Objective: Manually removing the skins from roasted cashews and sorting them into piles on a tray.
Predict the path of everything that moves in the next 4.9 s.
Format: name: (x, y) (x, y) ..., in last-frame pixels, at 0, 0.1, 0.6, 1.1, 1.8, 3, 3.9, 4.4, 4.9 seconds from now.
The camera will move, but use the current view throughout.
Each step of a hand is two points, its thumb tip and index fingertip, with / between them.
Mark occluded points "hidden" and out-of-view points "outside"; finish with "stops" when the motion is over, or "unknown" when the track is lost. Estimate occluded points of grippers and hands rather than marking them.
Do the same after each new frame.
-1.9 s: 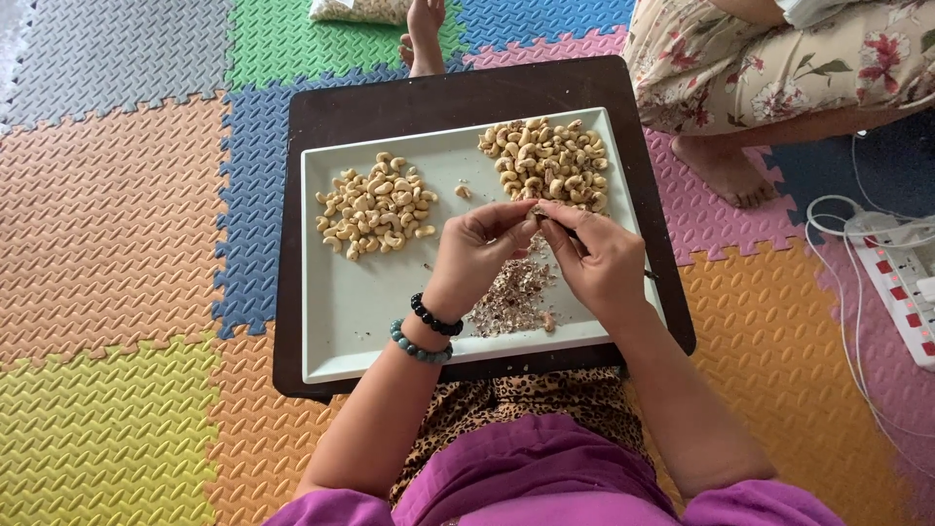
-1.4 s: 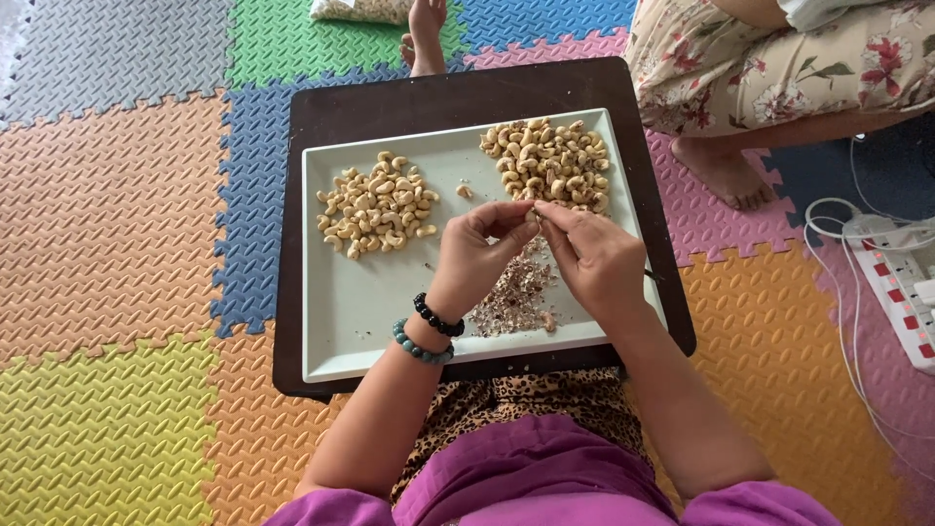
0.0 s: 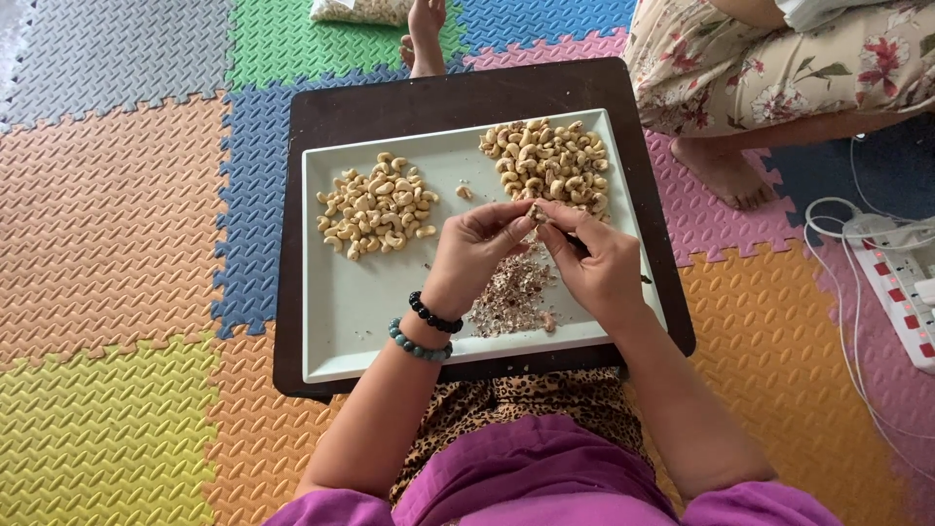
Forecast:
small black-handled knife: (576, 241) (576, 241) (579, 244) (577, 244) (580, 241) (610, 232) (579, 246) stops
right hand: (538, 223)/(538, 200) (535, 224)/(538, 204) (540, 223)/(541, 203) (535, 225)/(537, 203) (545, 223)/(542, 199) (580, 204)/(580, 182) (541, 231)/(543, 204) stops

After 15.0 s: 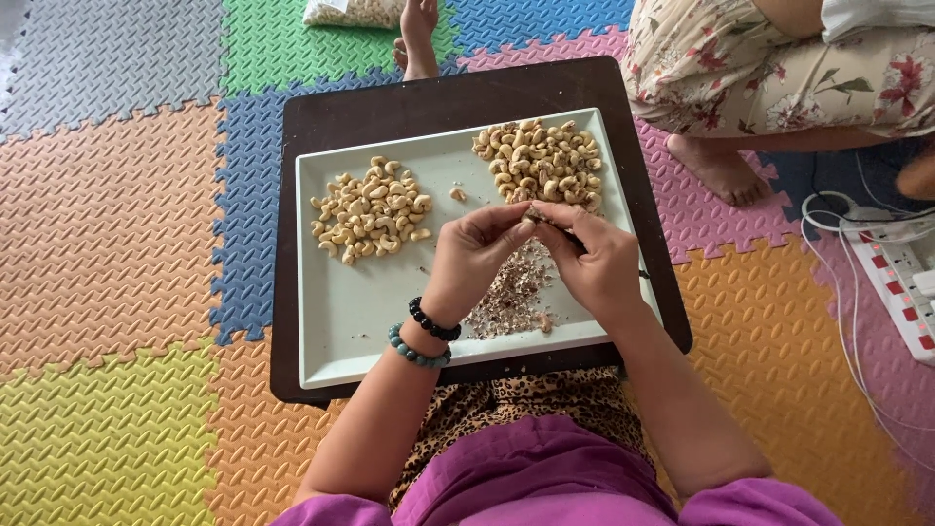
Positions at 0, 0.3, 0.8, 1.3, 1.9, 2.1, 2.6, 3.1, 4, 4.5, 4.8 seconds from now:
left hand: (532, 231)/(530, 208) (529, 228)/(523, 202) (521, 218)/(521, 194) (509, 212)/(516, 197) (509, 213)/(520, 200) (512, 214)/(521, 201) (519, 219)/(524, 203) (506, 209)/(514, 198) stops
right hand: (527, 225)/(532, 204) (548, 216)/(542, 199) (536, 222)/(532, 207) (526, 226)/(526, 212) (527, 228)/(531, 212) (529, 229)/(530, 214) (528, 227)/(531, 213) (542, 224)/(537, 205) (528, 226)/(526, 214) (531, 231)/(529, 216) (548, 217)/(543, 202)

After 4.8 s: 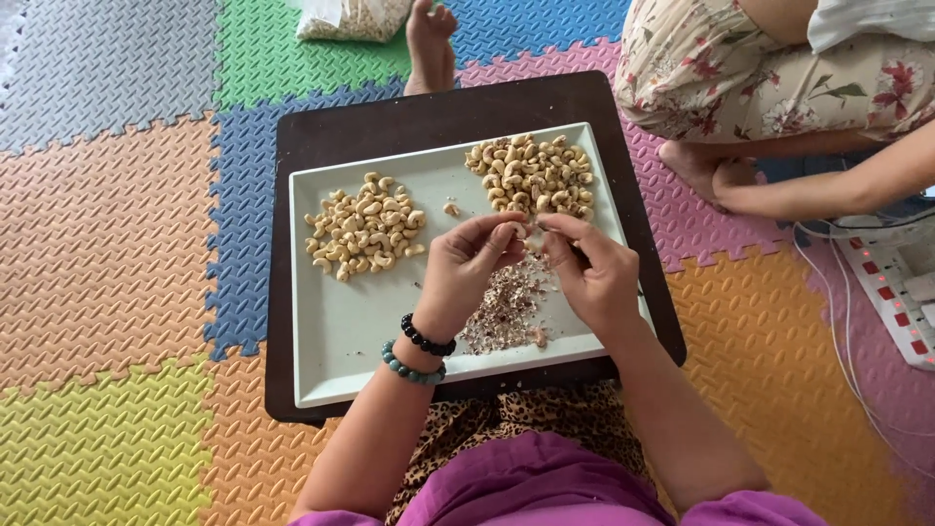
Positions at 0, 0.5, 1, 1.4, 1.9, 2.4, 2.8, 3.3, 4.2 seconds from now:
left hand: (504, 225)/(515, 214) (512, 231)/(521, 221) (514, 243)/(514, 212) (517, 243)/(515, 216) (518, 246)/(514, 219) (514, 242)/(515, 219) (513, 242)/(514, 210) (517, 245)/(516, 216) (512, 237)/(518, 212)
right hand: (544, 232)/(539, 218) (536, 238)/(535, 222) (533, 245)/(532, 221) (526, 246)/(531, 221) (527, 245)/(530, 224) (529, 238)/(526, 226) stops

